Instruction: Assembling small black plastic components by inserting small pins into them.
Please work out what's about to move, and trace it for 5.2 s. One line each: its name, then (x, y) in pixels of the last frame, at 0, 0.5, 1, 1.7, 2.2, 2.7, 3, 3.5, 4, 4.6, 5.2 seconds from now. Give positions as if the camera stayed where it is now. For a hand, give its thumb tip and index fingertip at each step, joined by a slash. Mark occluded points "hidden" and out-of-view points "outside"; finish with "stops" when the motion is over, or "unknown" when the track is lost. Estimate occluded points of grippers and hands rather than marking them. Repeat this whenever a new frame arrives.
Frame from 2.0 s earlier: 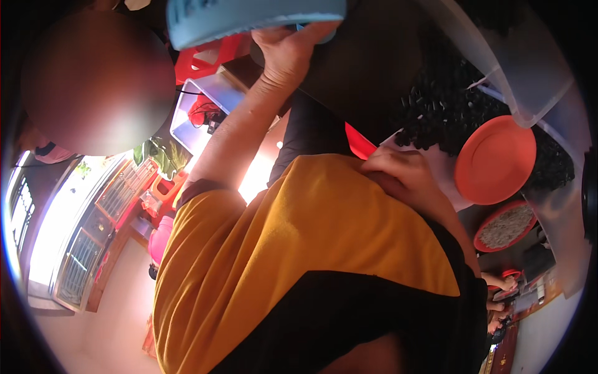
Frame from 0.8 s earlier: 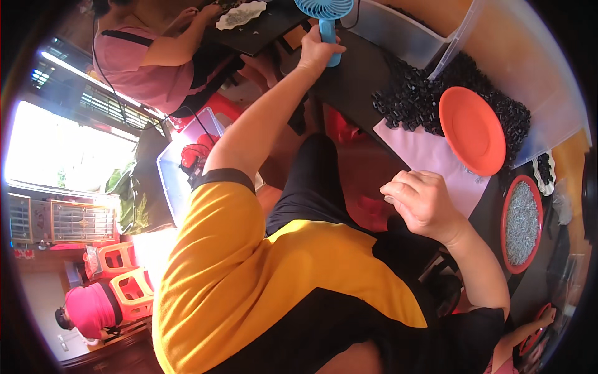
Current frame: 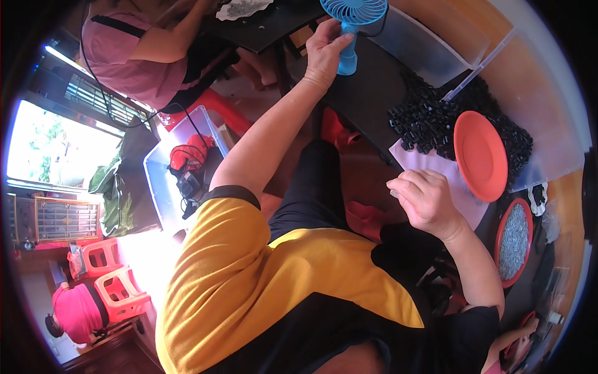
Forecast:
blue portable fan: (350, 26) (349, 28) (348, 28) (348, 28) (348, 28) (348, 29) (349, 29) (352, 28) (354, 30) (362, 33) (363, 36)
left hand: (351, 36)/(345, 22) (350, 38)/(343, 24) (350, 40)/(342, 23) (349, 38)/(341, 23) (349, 39)/(341, 23) (357, 48)/(342, 31) (349, 40)/(340, 26) (350, 38)/(345, 25) (363, 57)/(353, 47) (370, 59)/(365, 46) (372, 62)/(365, 48)
right hand: (402, 193)/(395, 186) (393, 190)/(389, 182) (395, 184)/(394, 175) (396, 183)/(395, 175) (395, 183)/(395, 175) (395, 182)/(396, 175) (395, 181)/(396, 174) (396, 180)/(396, 174) (396, 181)/(395, 176) (361, 51)/(367, 46) (360, 46)/(374, 42)

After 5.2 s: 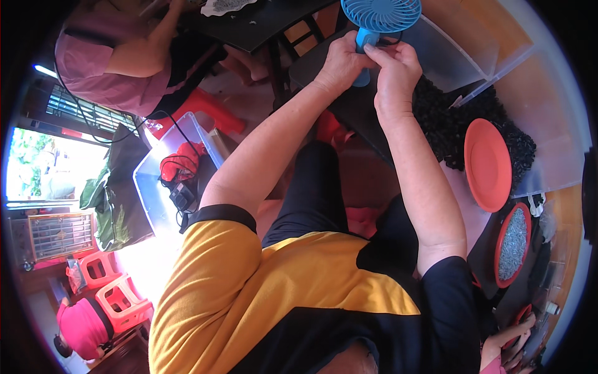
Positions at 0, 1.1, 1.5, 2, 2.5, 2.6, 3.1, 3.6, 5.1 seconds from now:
left hand: (379, 63)/(370, 46) (375, 63)/(369, 46) (375, 63)/(369, 46) (374, 63)/(369, 44) (374, 65)/(371, 45) (375, 65)/(372, 46) (374, 65)/(371, 46) (369, 65)/(371, 46) (315, 63)/(318, 32)
right hand: (368, 46)/(382, 42) (370, 44)/(380, 43) (368, 45)/(377, 42) (365, 46)/(377, 42) (367, 45)/(375, 45) (367, 46)/(376, 46) (366, 46)/(374, 45) (367, 47)/(377, 43) (409, 71)/(405, 61)

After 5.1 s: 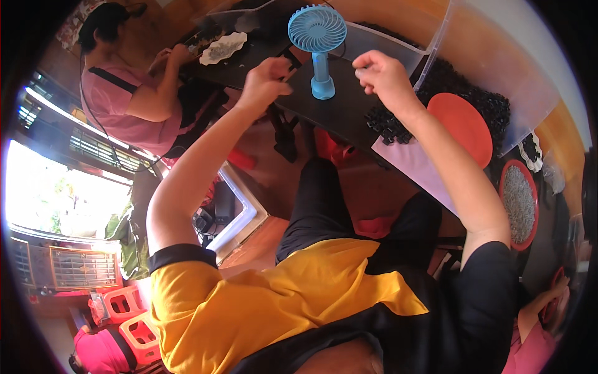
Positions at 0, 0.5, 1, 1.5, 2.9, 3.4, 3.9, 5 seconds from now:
blue portable fan: (319, 50) (319, 54) (307, 59) (324, 56) (321, 56) (315, 57) (315, 67) (315, 67)
orange-red plastic plate: (462, 130) (462, 130) (462, 130) (462, 130) (456, 126) (471, 120) (458, 125) (345, 180)
left hand: (289, 90)/(287, 64) (332, 78)/(330, 68) (327, 80)/(322, 72) (338, 77)/(334, 69) (333, 80)/(311, 58) (325, 80)/(309, 68) (377, 110)/(366, 96) (319, 178)/(322, 162)
right hand: (355, 73)/(352, 66) (329, 63)/(328, 62) (372, 113)/(367, 100) (416, 227)/(413, 221) (453, 163)/(450, 154) (477, 155)/(475, 148) (467, 176)/(468, 164) (405, 124)/(408, 115)

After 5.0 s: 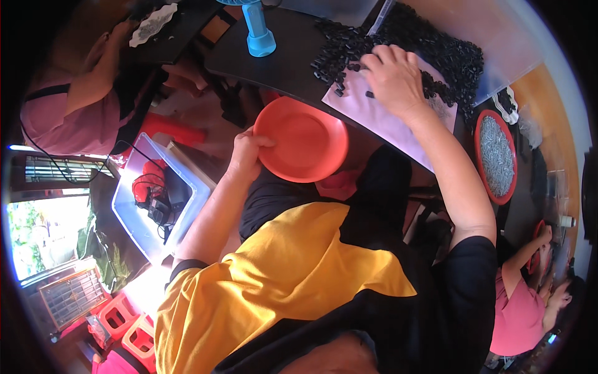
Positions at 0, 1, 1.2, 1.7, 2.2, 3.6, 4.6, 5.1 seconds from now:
orange-red plastic plate: (301, 138) (309, 135) (311, 133) (308, 129) (301, 125) (305, 124) (310, 126) (313, 124)
batch of small black plastic parts: (336, 52) (336, 52) (336, 52) (297, 49) (302, 51) (289, 72) (306, 71) (284, 80)
left hand: (271, 141)/(273, 123) (277, 130)/(280, 114) (279, 127)/(282, 112) (276, 125)/(280, 109) (269, 124)/(272, 109) (261, 103)/(275, 103) (268, 104)/(281, 104) (266, 99)/(282, 100)
right hand: (365, 72)/(367, 62) (371, 42)/(375, 38) (329, 31)/(329, 23) (310, 32)/(320, 24) (327, 30)/(341, 30) (323, 38)/(322, 33) (328, 41)/(332, 35) (310, 57)/(316, 51)

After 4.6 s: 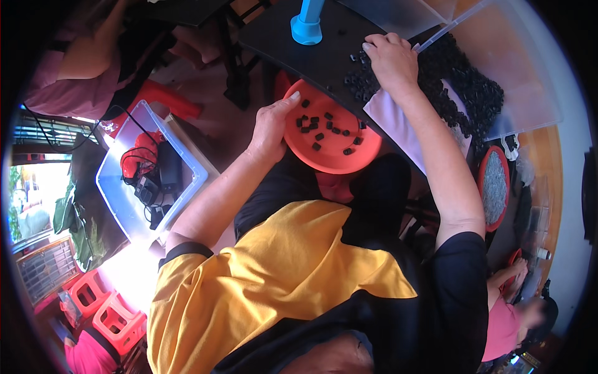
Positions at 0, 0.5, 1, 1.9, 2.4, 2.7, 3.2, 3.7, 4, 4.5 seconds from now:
orange-red plastic plate: (331, 126) (334, 125) (329, 125) (324, 123) (337, 128) (338, 133) (330, 140) (337, 139) (340, 137) (336, 143)
batch of small black plastic parts: (362, 77) (348, 78) (327, 117) (319, 124) (335, 125) (337, 132) (323, 136) (334, 136) (336, 135) (333, 141)
left hand: (295, 94)/(306, 97) (294, 89)/(308, 93) (292, 86)/(307, 90) (287, 86)/(301, 90) (300, 91)/(312, 95) (302, 96)/(314, 100) (308, 102)/(320, 104) (305, 102)/(317, 102) (308, 100)/(319, 99) (306, 106)/(318, 106)
right hand: (368, 45)/(371, 40) (349, 57)/(355, 52) (328, 92)/(332, 85) (312, 73)/(316, 63) (394, 51)/(390, 43) (380, 60)/(379, 55) (346, 124)/(343, 115) (372, 124)/(369, 110) (377, 115)/(377, 106) (380, 126)/(381, 116)

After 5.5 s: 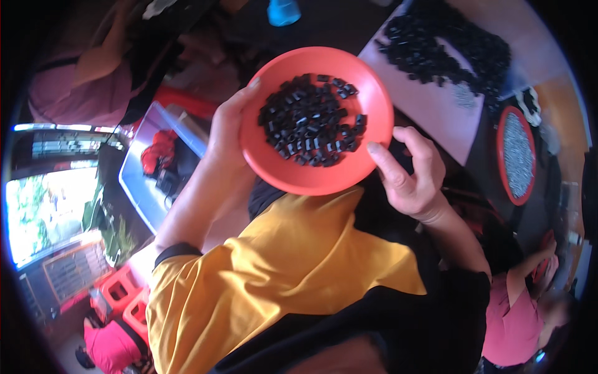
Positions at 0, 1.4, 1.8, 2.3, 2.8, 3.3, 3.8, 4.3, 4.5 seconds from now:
orange-red plastic plate: (316, 121) (433, 138) (431, 138) (442, 141) (478, 34) (497, 30) (385, 86) (399, 93) (399, 97)
batch of small black plastic parts: (310, 120) (418, 133) (414, 134) (428, 134) (457, 51) hidden hidden hidden hidden
left hand: (257, 81)/(286, 80) (458, 37)/(451, 25) (464, 50)/(448, 40) (455, 49)/(449, 43) (404, 24)/(404, 19) (355, 40)/(361, 33) outside/(366, 7) outside/(386, 3) outside/(385, 1)
right hand: (386, 159)/(375, 143) (456, 187)/(465, 175) (452, 186)/(464, 174) (464, 188)/(478, 180) (514, 71)/(519, 68) (525, 60)/(525, 59) (437, 131)/(446, 122) (452, 132)/(455, 119) (446, 131)/(452, 115)

